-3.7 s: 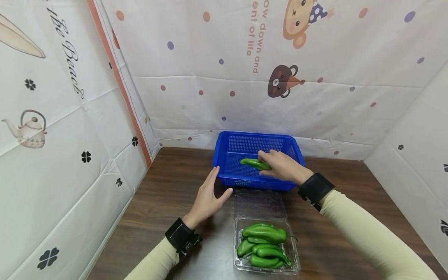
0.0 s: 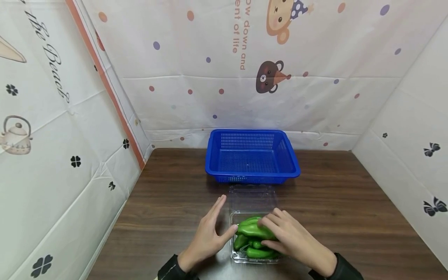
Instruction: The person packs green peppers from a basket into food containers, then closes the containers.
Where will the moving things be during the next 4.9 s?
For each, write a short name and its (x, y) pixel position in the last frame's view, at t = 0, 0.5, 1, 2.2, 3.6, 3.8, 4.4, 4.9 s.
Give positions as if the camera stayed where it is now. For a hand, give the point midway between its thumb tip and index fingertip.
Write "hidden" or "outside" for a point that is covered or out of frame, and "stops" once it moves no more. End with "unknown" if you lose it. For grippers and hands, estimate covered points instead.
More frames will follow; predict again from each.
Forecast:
left hand: (232, 213) (233, 213) (234, 215) (233, 206) (226, 172) (224, 170) (219, 168) (217, 168)
right hand: (261, 238) (260, 243) (261, 239) (254, 204) (242, 163) (241, 164) (240, 170) (242, 174)

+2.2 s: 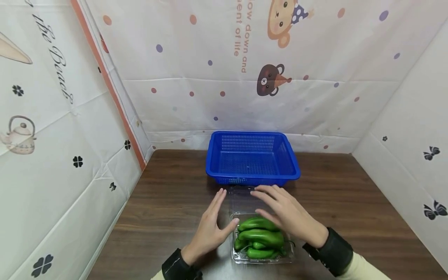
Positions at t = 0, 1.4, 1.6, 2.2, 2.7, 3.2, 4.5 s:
left hand: (233, 207) (226, 173) (225, 171) (220, 169) (217, 169) stops
right hand: (255, 205) (243, 164) (242, 166) (241, 171) (242, 175) (242, 176) (235, 177)

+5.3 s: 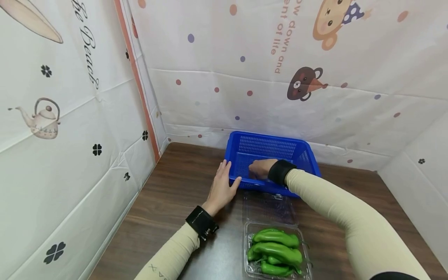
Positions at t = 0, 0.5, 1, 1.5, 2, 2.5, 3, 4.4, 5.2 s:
small green pepper: hidden (261, 180) (268, 179) (272, 178) (279, 178) (285, 184) (293, 194) (320, 251) outside
left hand: (237, 170) (239, 170) (244, 172) (247, 174) (251, 177) (253, 180) (253, 184) (258, 210) (263, 243)
right hand: (258, 182) (266, 180) (264, 179) (266, 178) (271, 179) (273, 182) (276, 190) (281, 235) (285, 267)

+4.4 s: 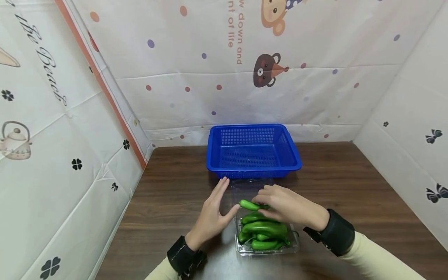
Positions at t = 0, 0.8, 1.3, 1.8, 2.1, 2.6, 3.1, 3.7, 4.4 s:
small green pepper: (254, 207) (264, 238) (266, 243) (275, 245) (268, 243) stops
left hand: (235, 194) (243, 223) (240, 225) (234, 207) (231, 194) (230, 193) (233, 197) stops
right hand: (258, 213) (264, 240) (266, 246) (269, 244) (278, 208) (281, 187) (280, 191) (283, 195) (288, 200)

